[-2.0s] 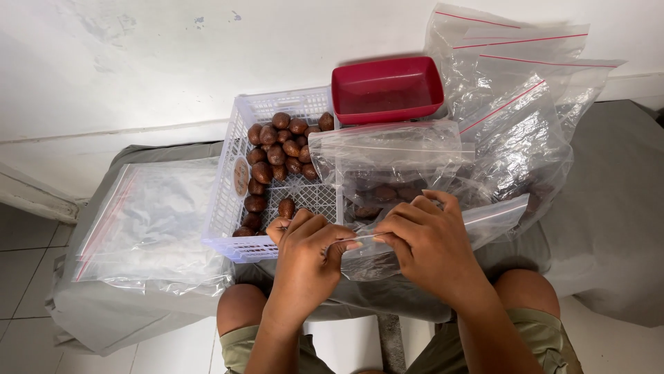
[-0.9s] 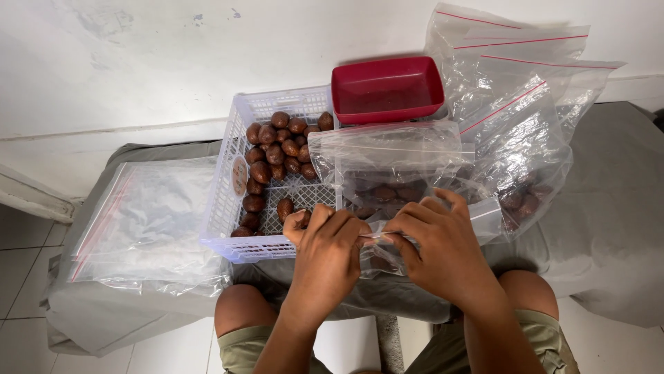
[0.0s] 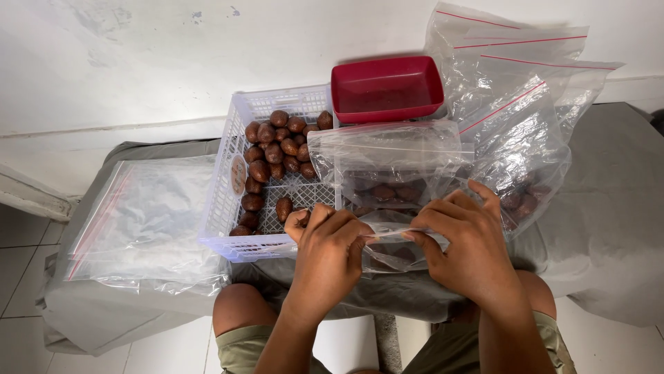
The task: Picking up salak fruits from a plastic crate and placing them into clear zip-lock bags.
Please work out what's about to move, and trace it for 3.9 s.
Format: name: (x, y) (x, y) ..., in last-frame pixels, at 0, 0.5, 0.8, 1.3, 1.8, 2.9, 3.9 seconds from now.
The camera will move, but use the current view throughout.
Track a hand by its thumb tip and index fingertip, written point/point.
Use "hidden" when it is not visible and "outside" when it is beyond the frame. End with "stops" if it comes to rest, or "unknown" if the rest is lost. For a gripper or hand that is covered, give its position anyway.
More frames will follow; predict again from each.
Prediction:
left hand: (359, 233)/(368, 240) (378, 238)/(388, 239) (365, 236)/(382, 243) (385, 238)/(388, 239) (379, 240)/(386, 247) (371, 236)/(380, 242) (359, 234)/(374, 242)
right hand: (409, 230)/(416, 236) (410, 231)/(415, 238) (417, 236)/(432, 241) (423, 234)/(429, 242) (429, 236)/(425, 240) (407, 234)/(404, 235) (397, 228)/(395, 239)

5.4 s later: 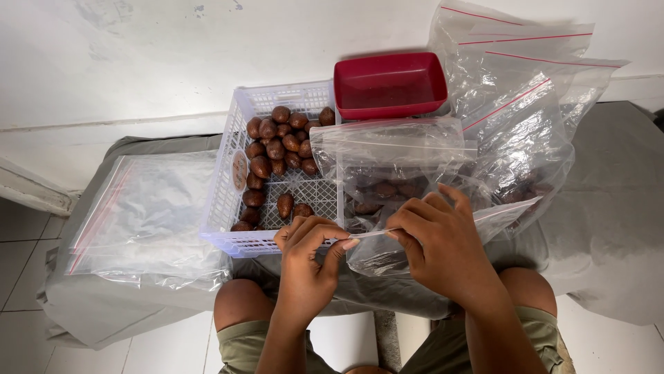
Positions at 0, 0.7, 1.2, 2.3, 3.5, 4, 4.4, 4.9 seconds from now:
clear zip-lock bag of salak: (410, 245) (415, 223) (423, 234) (405, 193) (401, 186) (395, 180) (397, 179) (400, 179)
left hand: (351, 240)/(350, 244) (363, 241)/(359, 223) (355, 273)/(346, 216) (329, 170)/(338, 169) (373, 175)/(360, 153) (383, 186)/(362, 153) (380, 183)/(361, 154) (380, 182)/(362, 157)
right hand: (395, 228)/(392, 233) (489, 195)/(469, 195) (435, 252)/(473, 231) (453, 158)/(456, 152) (398, 174)/(400, 151) (404, 162)/(402, 140) (408, 162)/(406, 139) (404, 166)/(402, 146)

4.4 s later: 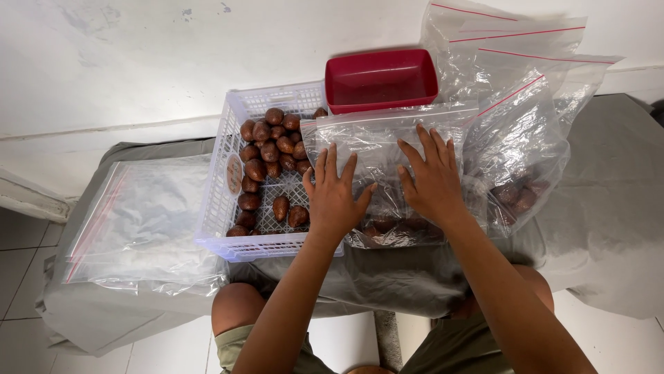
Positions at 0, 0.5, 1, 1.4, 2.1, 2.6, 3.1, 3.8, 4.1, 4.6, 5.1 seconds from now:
brown salak fruit: (298, 216) (298, 216) (298, 216) (298, 216) (293, 219) (296, 224) (285, 184) hidden hidden hidden hidden
left hand: (374, 186)/(354, 157) (373, 185)/(355, 161) (352, 176)/(343, 160) (270, 170)/(270, 169) (290, 226)/(284, 199) (285, 226)/(279, 218) (263, 186)/(254, 188) (264, 168)/(255, 152) (270, 186)/(249, 160) (277, 195)/(258, 172) (283, 194)/(266, 176)
right hand: (402, 165)/(399, 141) (397, 168)/(395, 148) (382, 168)/(380, 149) (275, 168)/(271, 156) (295, 233)/(296, 213) (299, 230)/(309, 224) (290, 181)/(295, 173) (287, 156)/(283, 141) (302, 176)/(302, 158) (305, 186)/(300, 152) (301, 184)/(305, 149)

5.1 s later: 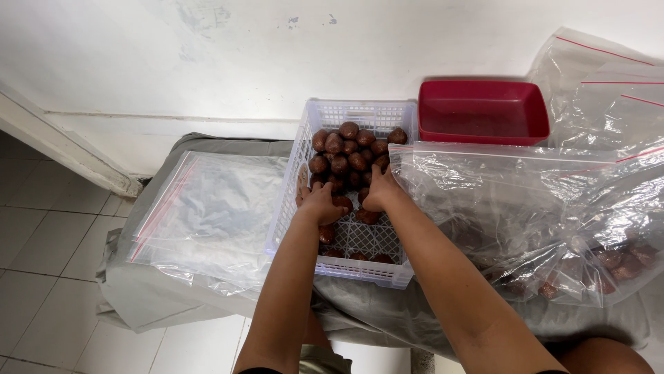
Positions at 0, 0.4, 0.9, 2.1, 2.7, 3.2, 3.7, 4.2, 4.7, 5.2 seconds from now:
left hand: (348, 208)/(331, 186) (348, 203)/(334, 188) (338, 194)/(337, 195) (337, 194)/(337, 191) (341, 201)/(328, 182) (347, 201)/(324, 179) (337, 185)/(330, 177) (332, 167)/(324, 181) (340, 198)/(332, 194) (343, 195)/(325, 189)
right hand: (370, 201)/(377, 166) (373, 204)/(384, 172) (367, 196)/(362, 191) (364, 177)/(365, 169) (358, 185)/(364, 169) (356, 192)/(351, 179) (353, 195)/(350, 190) (355, 200)/(340, 211) (352, 199)/(338, 179) (347, 207)/(351, 188)

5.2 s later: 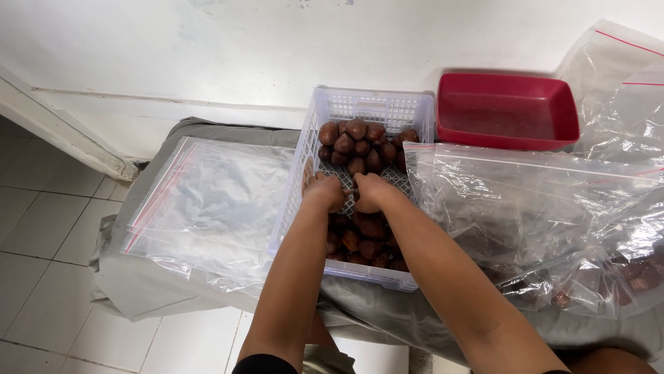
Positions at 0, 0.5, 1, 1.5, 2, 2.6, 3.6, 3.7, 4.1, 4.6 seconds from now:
brown salak fruit: hidden hidden (360, 216) (355, 200) (360, 178) (355, 172) (468, 79) (468, 91) (453, 104) (460, 103)
left hand: (349, 192)/(331, 184) (344, 189)/(341, 208) (332, 220)/(323, 204) (361, 192)/(346, 193) (348, 174)/(350, 177) (351, 179)/(350, 171) (437, 104)/(436, 90) (447, 106)/(442, 88) (443, 117)/(438, 100) (432, 110)/(437, 100)
right hand: (354, 204)/(358, 184) (368, 204)/(365, 199) (384, 225)/(367, 206) (368, 216)/(348, 179) (348, 196)/(361, 170) (356, 180)/(358, 167) (466, 85)/(477, 74) (468, 96)/(479, 87) (460, 101)/(472, 91) (467, 96)/(466, 88)

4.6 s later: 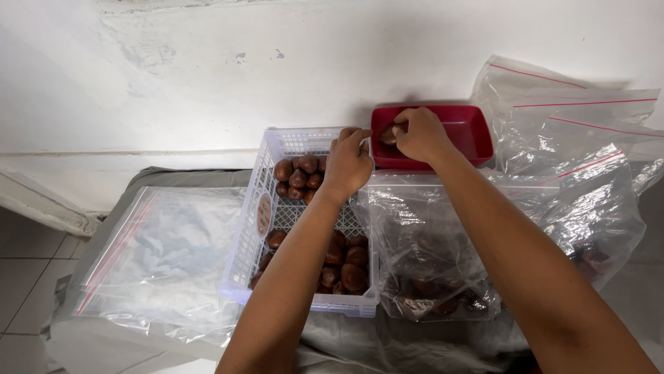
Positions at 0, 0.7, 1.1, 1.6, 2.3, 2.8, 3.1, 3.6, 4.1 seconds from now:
brown salak fruit: hidden hidden (316, 251) (310, 221) (310, 215) (307, 211) (300, 222) (295, 209) (341, 149)
left hand: (365, 143)/(371, 134) (307, 244)/(316, 233) (314, 247)/(319, 243) (289, 212)/(307, 217) (296, 218)/(302, 215) (286, 211)/(299, 215) (298, 215)/(291, 215) (284, 210)/(283, 203) (323, 153)/(330, 134)
right hand: (397, 128)/(397, 120) (315, 241)/(315, 233) (330, 258)/(331, 239) (305, 225)/(312, 205) (303, 228)/(306, 208) (302, 213)/(318, 203) (306, 220)/(305, 210) (299, 224)/(305, 203) (344, 164)/(357, 137)

